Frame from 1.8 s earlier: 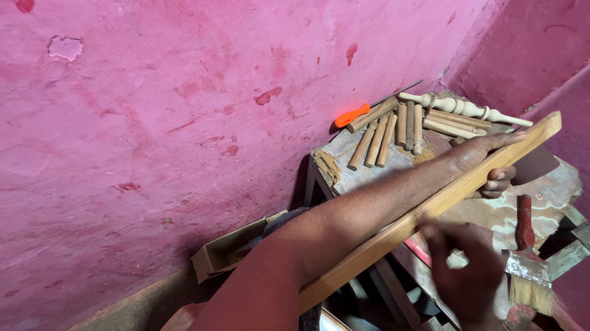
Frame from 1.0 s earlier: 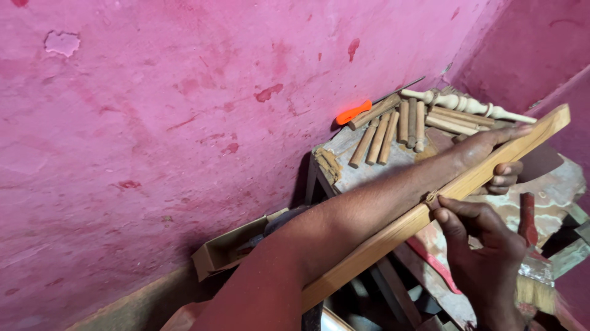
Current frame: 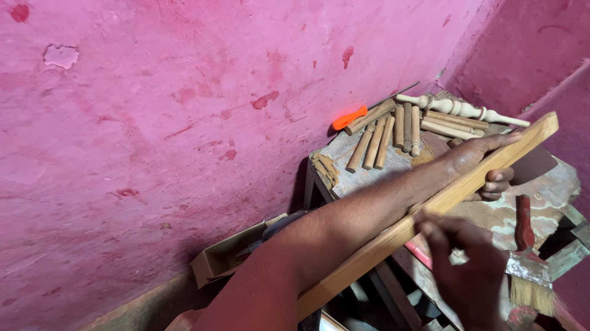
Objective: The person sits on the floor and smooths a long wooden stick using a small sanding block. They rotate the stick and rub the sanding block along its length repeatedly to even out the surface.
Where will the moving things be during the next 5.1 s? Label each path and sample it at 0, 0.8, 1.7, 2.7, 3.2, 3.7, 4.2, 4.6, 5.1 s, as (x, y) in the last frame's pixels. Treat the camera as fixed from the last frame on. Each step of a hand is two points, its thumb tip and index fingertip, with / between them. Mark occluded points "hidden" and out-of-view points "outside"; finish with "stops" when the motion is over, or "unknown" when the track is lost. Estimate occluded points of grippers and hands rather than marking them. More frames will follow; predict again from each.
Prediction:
long flat wooden stick: (424, 214) (424, 216) (423, 217) (425, 218) (427, 216) (426, 219) (426, 223) (418, 237) (431, 232)
small rolled sandpaper block: (418, 212) (429, 203) (436, 206) (411, 226) (407, 223) (398, 237) (399, 240) (429, 219) (474, 204)
left hand: (515, 134)/(526, 152) (518, 137)/(529, 153) (520, 142)/(522, 161) (521, 147)/(508, 177) (524, 145)/(514, 168) (530, 150)/(517, 153) (520, 157)/(508, 157) (521, 155)/(539, 175) (522, 157)/(541, 176)
right hand: (422, 230)/(421, 216) (434, 217)/(436, 205) (439, 220)/(441, 209) (417, 241)/(417, 227) (414, 243)/(414, 229) (412, 253)/(411, 239) (421, 251)/(417, 237) (469, 220)/(467, 214) (490, 219)/(489, 209)

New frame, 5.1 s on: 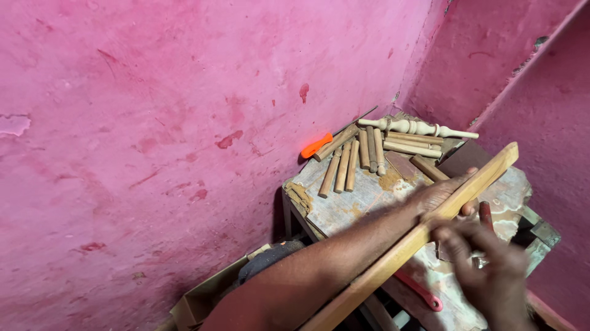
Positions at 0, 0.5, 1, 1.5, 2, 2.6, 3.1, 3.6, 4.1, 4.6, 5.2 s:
long flat wooden stick: (402, 251) (418, 249) (417, 243) (416, 232) (444, 246) (428, 241) (429, 253) (420, 259) (417, 261) (409, 261) (408, 257)
small rolled sandpaper block: (431, 222) (473, 200) (454, 223) (515, 211) hidden hidden (458, 228) (421, 239) (413, 212) (405, 230) (409, 213)
left hand: (468, 171)/(487, 186) (476, 176)/(495, 197) (475, 159)/(504, 184) (438, 132)/(454, 141) (450, 159)/(479, 172) (442, 134)/(452, 128) (431, 138)/(464, 145) (426, 144)/(455, 153) (418, 140)/(446, 147) (408, 139)/(436, 143) (410, 136)/(433, 141)
right hand: (445, 234)/(444, 225) (479, 217)/(476, 207) (467, 236)/(465, 219) (531, 219)/(515, 219) (494, 232)/(473, 242) (409, 268)/(411, 302) (471, 231)/(465, 221) (432, 249)/(432, 245) (419, 222)/(421, 220) (416, 239)/(415, 236) (417, 223)/(418, 222)

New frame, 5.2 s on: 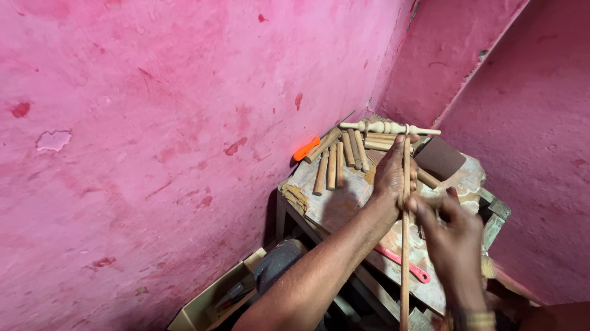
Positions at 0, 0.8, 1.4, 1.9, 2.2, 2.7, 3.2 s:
long flat wooden stick: (406, 241) (402, 234) (404, 230) (409, 229) (403, 222) (404, 216) (400, 216)
small rolled sandpaper block: (406, 201) (404, 181) (402, 177) (408, 180) (406, 222) (404, 148) (400, 151)
left hand: (399, 136)/(418, 140) (397, 134)/(415, 137) (393, 130)/(414, 132) (399, 134)/(419, 135) (394, 130)/(414, 130) (393, 124)/(412, 127) (391, 131)/(408, 133)
right hand: (414, 209)/(414, 209) (412, 191)/(409, 194) (409, 187)/(411, 193) (414, 186)/(413, 187) (412, 224)/(414, 225) (412, 155)/(414, 156) (410, 157)/(412, 158)

